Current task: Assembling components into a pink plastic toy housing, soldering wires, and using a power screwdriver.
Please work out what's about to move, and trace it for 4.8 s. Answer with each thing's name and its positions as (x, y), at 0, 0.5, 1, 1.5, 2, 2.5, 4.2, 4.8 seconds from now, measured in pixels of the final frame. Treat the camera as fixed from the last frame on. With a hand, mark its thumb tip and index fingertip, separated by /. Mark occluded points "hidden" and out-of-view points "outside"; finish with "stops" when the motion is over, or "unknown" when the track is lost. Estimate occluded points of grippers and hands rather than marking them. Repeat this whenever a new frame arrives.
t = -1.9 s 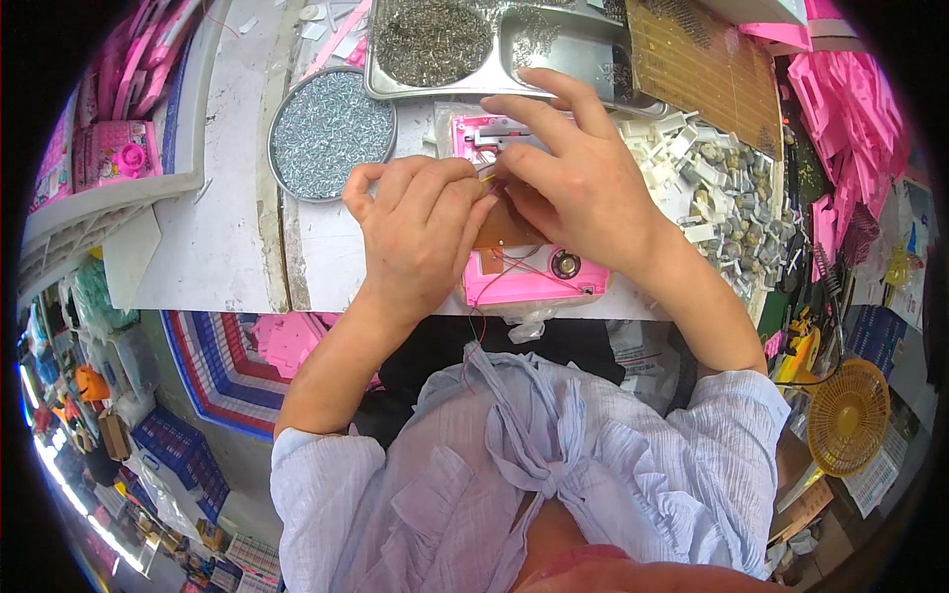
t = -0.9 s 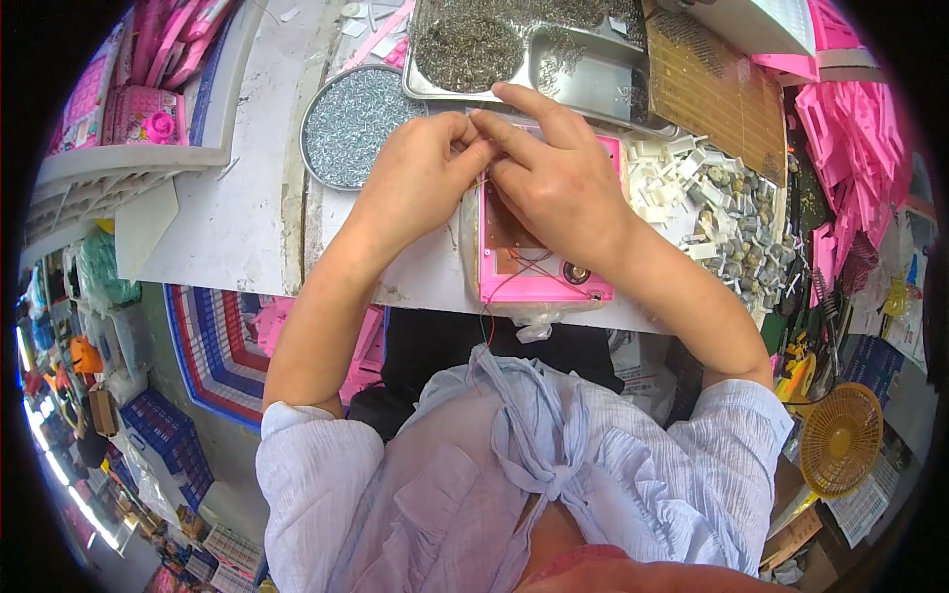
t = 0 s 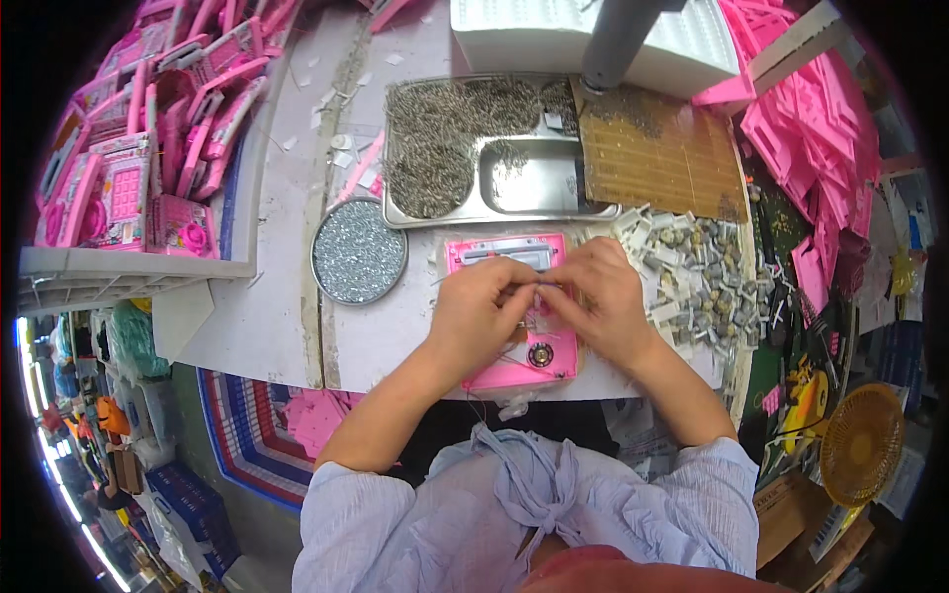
black soldering iron: (802, 340) (802, 340) (802, 340) (824, 377) (822, 400) (647, 349) (645, 336) (639, 340)
right hand: (544, 293)/(549, 276) (566, 306)/(559, 297) (800, 369)/(794, 361) (822, 407)/(823, 392) (836, 432)/(835, 417) (612, 364)/(632, 337) (611, 346)/(630, 319) (605, 346)/(621, 320)

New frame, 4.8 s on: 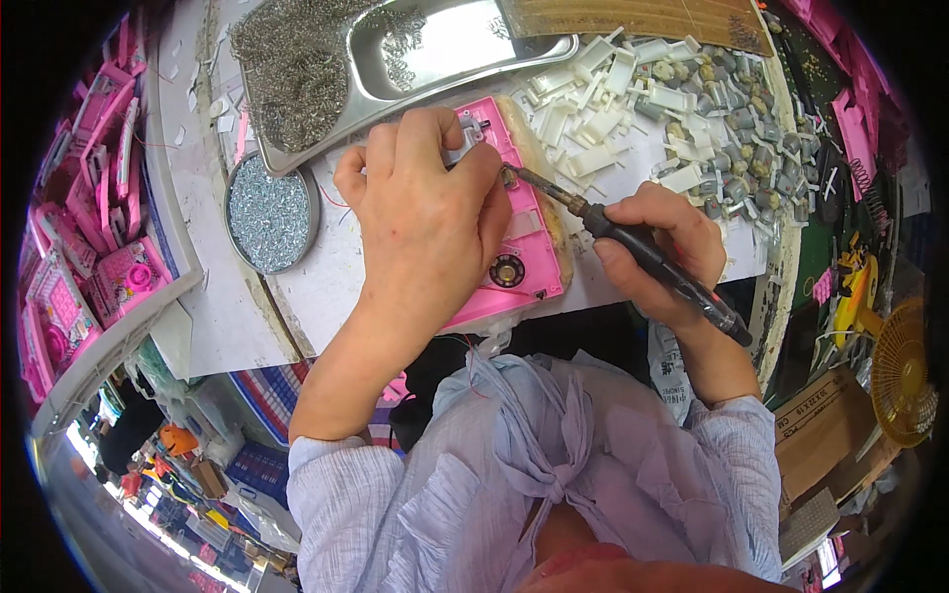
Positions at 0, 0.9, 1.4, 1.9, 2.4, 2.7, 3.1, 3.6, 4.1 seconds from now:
black soldering iron: (638, 249) (653, 244) (673, 240) (646, 208) (480, 146) (477, 145) (481, 148) (487, 209) (586, 251)
left hand: (489, 186)/(485, 173) (491, 188)/(486, 170) (440, 210)/(404, 162) (406, 189)/(397, 180) (439, 192)/(439, 180) (433, 188)/(434, 184) (433, 192)/(431, 182) (434, 195)/(422, 193) (432, 194)/(421, 192)
right hand: (597, 246)/(612, 207) (618, 241)/(636, 203) (631, 234)/(656, 198) (600, 216)/(621, 152) (447, 177)/(414, 85) (443, 170)/(409, 81) (444, 169)/(414, 88) (478, 220)/(450, 172) (558, 242)/(568, 194)

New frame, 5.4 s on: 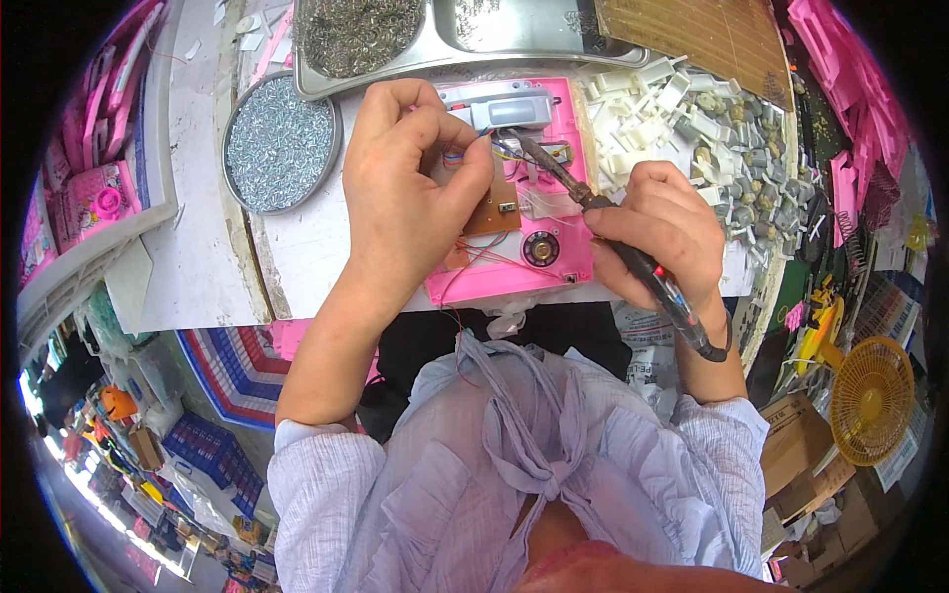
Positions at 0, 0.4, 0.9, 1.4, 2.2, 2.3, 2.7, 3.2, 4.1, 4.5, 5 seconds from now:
black soldering iron: (615, 237) (617, 233) (648, 228) (631, 238) (562, 178) (592, 176) (629, 241) (618, 234) (614, 230) (622, 235) (653, 239)
left hand: (479, 148)/(465, 141) (476, 147)/(463, 139) (491, 163)/(489, 151) (485, 154)/(476, 153) (483, 161)/(470, 154) stops
right hand: (588, 230)/(586, 214) (591, 232)/(594, 212) (614, 220)/(629, 192) (604, 225)/(607, 202) (521, 199)/(529, 150) (553, 200)/(567, 155) (601, 228)/(600, 202) (587, 221)/(583, 198) (587, 217)/(579, 194) (596, 217)/(594, 197) (621, 238)/(659, 194)

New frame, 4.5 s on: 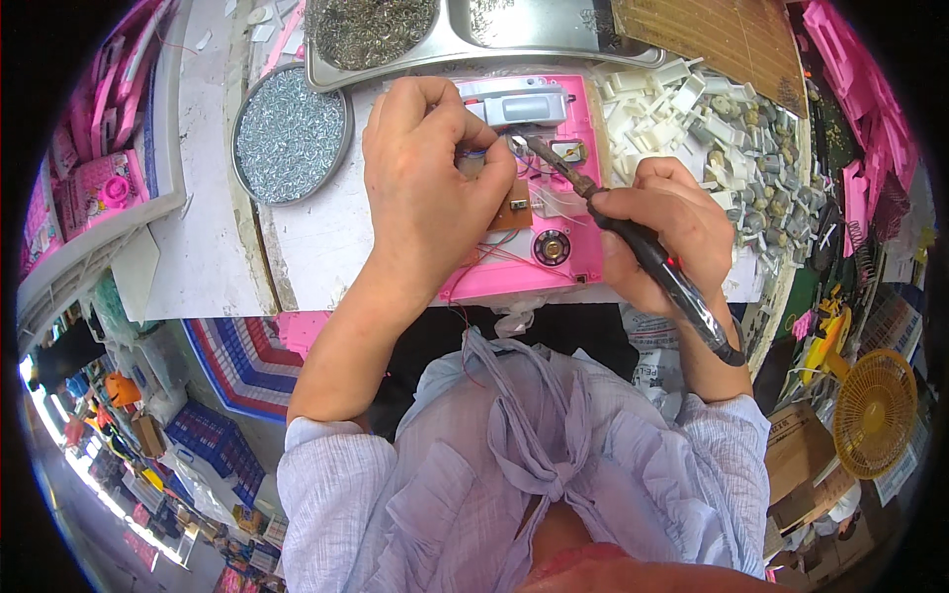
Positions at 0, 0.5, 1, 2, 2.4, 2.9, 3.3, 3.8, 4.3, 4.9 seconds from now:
black soldering iron: (635, 237) (666, 242) (671, 240) (614, 158) (712, 282) (681, 281) (681, 273) (683, 272) (684, 273) (717, 269)
left hand: (493, 149)/(479, 145) (491, 149)/(480, 147) (490, 146)/(471, 142) (534, 189)/(530, 176) (528, 223)/(536, 210) (528, 231)/(532, 214) (528, 228)/(533, 211) (522, 228)/(536, 210) stops
right hand: (609, 218)/(608, 197) (633, 240)/(674, 197) (639, 243)/(677, 198) (568, 176)/(595, 112) (684, 282)/(697, 249) (657, 290)/(653, 259) (656, 284)/(648, 252) (655, 282)/(646, 253) (656, 282)/(648, 253) (690, 268)/(687, 241)

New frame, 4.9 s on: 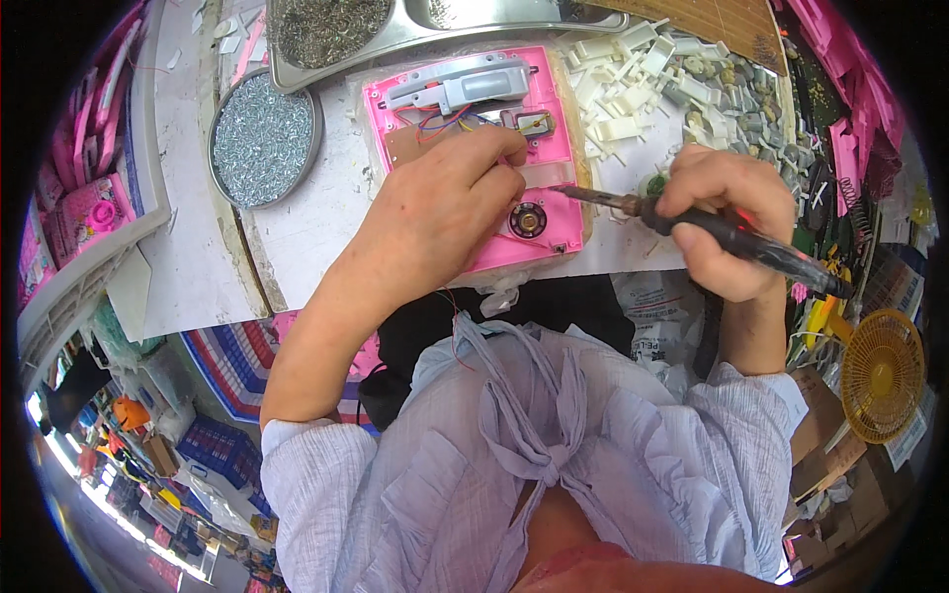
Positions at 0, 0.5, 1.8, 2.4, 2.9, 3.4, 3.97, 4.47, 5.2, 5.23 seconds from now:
black soldering iron: (703, 228) (735, 225) (674, 236) (714, 238) (690, 244) (670, 243) (691, 241) (699, 243) (727, 263) (738, 268)
right hand: (674, 229)/(667, 201) (724, 236)/(719, 186) (643, 244)/(632, 211) (689, 235)/(685, 202) (663, 243)/(660, 214) (630, 239)/(625, 213) (662, 241)/(657, 212) (671, 241)/(668, 212) (701, 255)/(700, 226) (711, 258)/(711, 229)

